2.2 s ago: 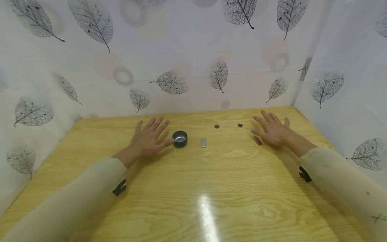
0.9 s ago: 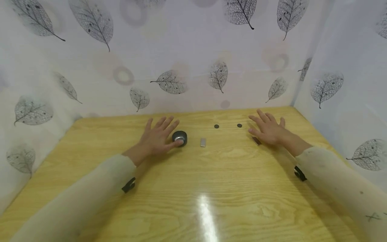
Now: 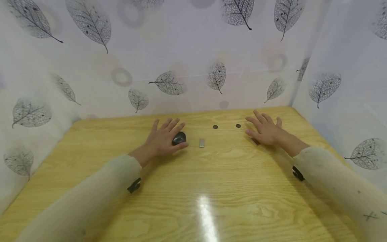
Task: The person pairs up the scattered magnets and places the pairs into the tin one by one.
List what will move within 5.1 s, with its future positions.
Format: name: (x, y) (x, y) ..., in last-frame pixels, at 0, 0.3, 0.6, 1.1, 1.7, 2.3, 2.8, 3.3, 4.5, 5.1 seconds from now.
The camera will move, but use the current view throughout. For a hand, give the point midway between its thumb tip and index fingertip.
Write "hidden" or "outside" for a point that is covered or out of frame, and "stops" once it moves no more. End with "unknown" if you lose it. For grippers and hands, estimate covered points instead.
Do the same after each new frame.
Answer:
rectangular silver magnet: (256, 141) (256, 141) (256, 141) (255, 140) (254, 138) (254, 141) (252, 140) (251, 140) (241, 139) (238, 139)
right hand: (246, 124) (245, 124) (244, 125) (248, 133) (252, 138) (254, 141) (253, 142) (252, 142) (243, 142) (239, 142)

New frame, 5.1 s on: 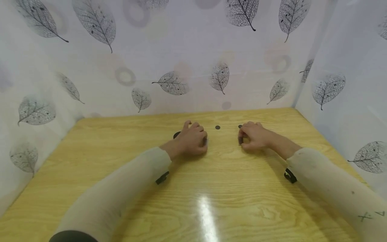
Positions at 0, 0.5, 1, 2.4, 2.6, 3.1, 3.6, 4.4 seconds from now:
rectangular silver magnet: (241, 140) (238, 140) (236, 141) (229, 141) stops
right hand: (242, 143) (240, 143) (237, 143) (230, 144) stops

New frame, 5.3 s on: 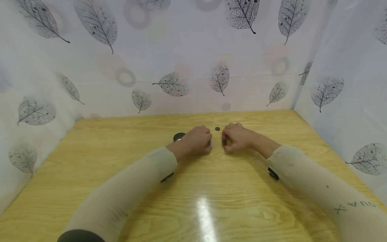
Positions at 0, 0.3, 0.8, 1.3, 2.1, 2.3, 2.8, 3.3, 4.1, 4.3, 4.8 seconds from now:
rectangular silver magnet: (224, 143) (224, 143) (222, 143) (218, 143) (217, 145) (216, 145) (217, 145) (217, 145) (216, 144) (217, 143) (217, 140)
right hand: (225, 145) (225, 145) (223, 145) (219, 146) (215, 147) (215, 147) (215, 147) (214, 146) (213, 147) (212, 145) (208, 144)

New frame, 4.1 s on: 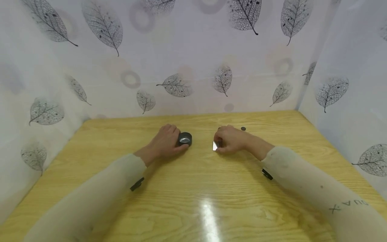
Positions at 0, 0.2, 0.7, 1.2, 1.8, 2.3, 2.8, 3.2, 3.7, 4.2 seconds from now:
small round dark tin: (185, 139) (184, 140) (184, 140) (184, 140) (184, 140) (185, 139) (188, 140) (190, 139) (193, 140) (196, 140)
rectangular silver magnet: (215, 146) (215, 145) (213, 145) (217, 137) (215, 135) (216, 135) (211, 136) (208, 135) (207, 135) (205, 138)
rectangular silver magnet: (219, 145) (220, 143) (220, 140) (220, 138) (218, 135) (219, 134) (215, 136) (212, 135) (210, 135) (209, 137)
left hand: (182, 141) (182, 142) (183, 141) (183, 142) (183, 142) (185, 141) (189, 141) (190, 142) (193, 142) (197, 142)
right hand: (216, 147) (215, 145) (211, 144) (213, 138) (212, 133) (213, 134) (209, 137) (206, 136) (203, 136) (204, 140)

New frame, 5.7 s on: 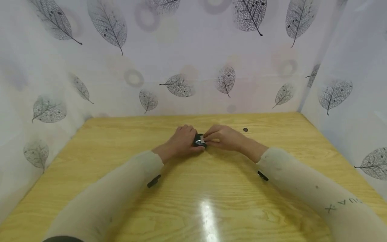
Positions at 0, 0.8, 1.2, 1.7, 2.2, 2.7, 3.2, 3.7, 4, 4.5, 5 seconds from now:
left hand: (199, 142) (199, 143) (199, 143) (200, 143) (200, 143) (200, 143) (201, 139) (211, 137) (213, 135) (221, 137) (223, 133)
right hand: (205, 143) (202, 144) (204, 144) (205, 146) (205, 146) (206, 142) (219, 133) (229, 133) (232, 132) (244, 128) (248, 129)

